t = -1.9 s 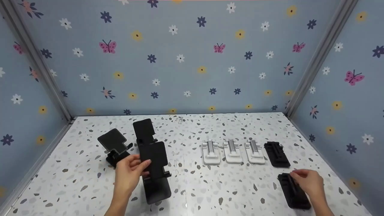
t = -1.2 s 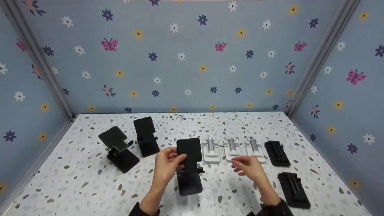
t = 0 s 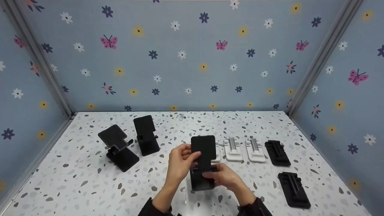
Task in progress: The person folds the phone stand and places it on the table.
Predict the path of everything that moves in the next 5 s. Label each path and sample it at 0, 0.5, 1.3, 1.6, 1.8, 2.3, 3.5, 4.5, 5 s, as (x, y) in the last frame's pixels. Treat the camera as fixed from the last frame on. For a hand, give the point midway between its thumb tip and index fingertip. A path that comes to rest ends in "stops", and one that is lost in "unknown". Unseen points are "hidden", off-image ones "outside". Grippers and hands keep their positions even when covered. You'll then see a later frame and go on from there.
black folding phone stand: (203, 163) (202, 161) (201, 161) (200, 161) (198, 162) (199, 161) (203, 162) (211, 159) (209, 158)
left hand: (195, 148) (194, 150) (193, 149) (190, 147) (188, 145) (188, 144) (192, 140) (201, 160) (198, 159)
right hand: (198, 170) (198, 169) (197, 168) (196, 169) (196, 170) (197, 169) (199, 165) (210, 162) (209, 155)

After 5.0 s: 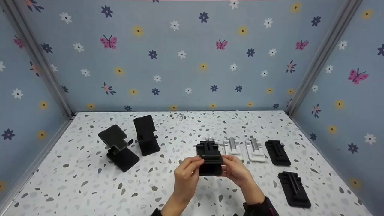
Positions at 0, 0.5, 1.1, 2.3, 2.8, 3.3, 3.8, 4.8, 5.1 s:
black folding phone stand: (209, 158) (210, 158) (214, 155) (213, 160) (235, 165) (255, 173) (265, 180) (267, 182) (267, 183)
black folding phone stand: (119, 148) (119, 148) (119, 148) (119, 148) (119, 148) (119, 148) (119, 148) (119, 148) (127, 146)
left hand: (198, 158) (200, 161) (201, 153) (200, 163) (159, 155) (109, 143) (106, 143) (105, 138) (111, 135)
right hand: (210, 155) (213, 152) (217, 151) (212, 155) (234, 160) (256, 168) (268, 174) (271, 178) (271, 178)

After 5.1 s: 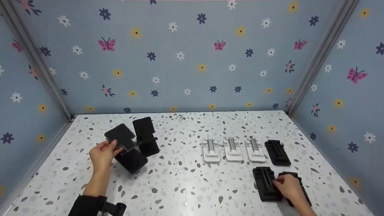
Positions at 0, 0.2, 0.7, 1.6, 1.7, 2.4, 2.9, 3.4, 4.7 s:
black folding phone stand: (127, 148) (135, 150) (164, 157) (196, 166) (197, 166) stops
left hand: (110, 138) (117, 138) (150, 143) (184, 151) (185, 151) (192, 155) (192, 157) (192, 157) (186, 147)
right hand: (271, 179) (271, 179) (241, 168) (198, 174) (197, 175) (201, 171) stops

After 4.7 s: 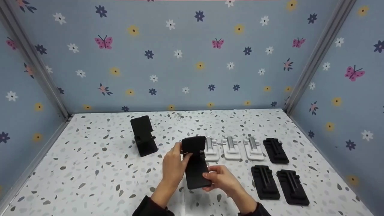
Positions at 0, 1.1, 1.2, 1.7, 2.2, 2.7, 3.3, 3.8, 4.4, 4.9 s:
black folding phone stand: (196, 162) (199, 162) (200, 162) (203, 163) (209, 158) stops
left hand: (184, 146) (187, 141) (188, 142) (194, 148) (199, 156) (198, 159) (199, 162) (195, 151) (197, 155) (197, 159)
right hand: (197, 171) (200, 166) (200, 166) (204, 162) (209, 158) (210, 155) (211, 154) (214, 153) (216, 153) (212, 155)

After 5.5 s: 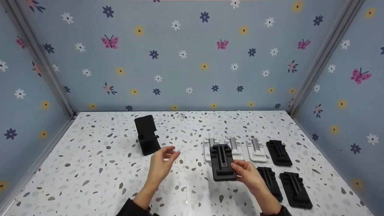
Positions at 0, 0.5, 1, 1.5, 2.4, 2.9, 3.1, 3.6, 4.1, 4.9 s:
black folding phone stand: (223, 163) (233, 173) (241, 180) stops
black folding phone stand: (148, 135) (148, 135) (148, 135) (147, 138) (176, 138) (193, 147) (198, 151) (205, 158) stops
left hand: (174, 147) (141, 129) (134, 125) (135, 130) (164, 127) (182, 136) (187, 140) (196, 149) stops
right hand: (224, 161) (236, 170) (245, 177) (246, 178) (242, 172) (214, 161) (207, 160) (202, 164) stops

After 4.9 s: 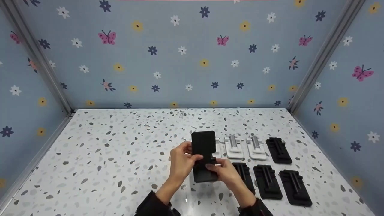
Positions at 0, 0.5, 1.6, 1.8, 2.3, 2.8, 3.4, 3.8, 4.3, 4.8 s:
left hand: (196, 149) (194, 146) (195, 136) (194, 135) (194, 138) (195, 145) (200, 156) (199, 157) (196, 154) (196, 155)
right hand: (202, 161) (201, 162) (200, 162) (201, 161) (202, 160) (203, 159) (207, 157) (208, 157) (211, 152) (211, 151)

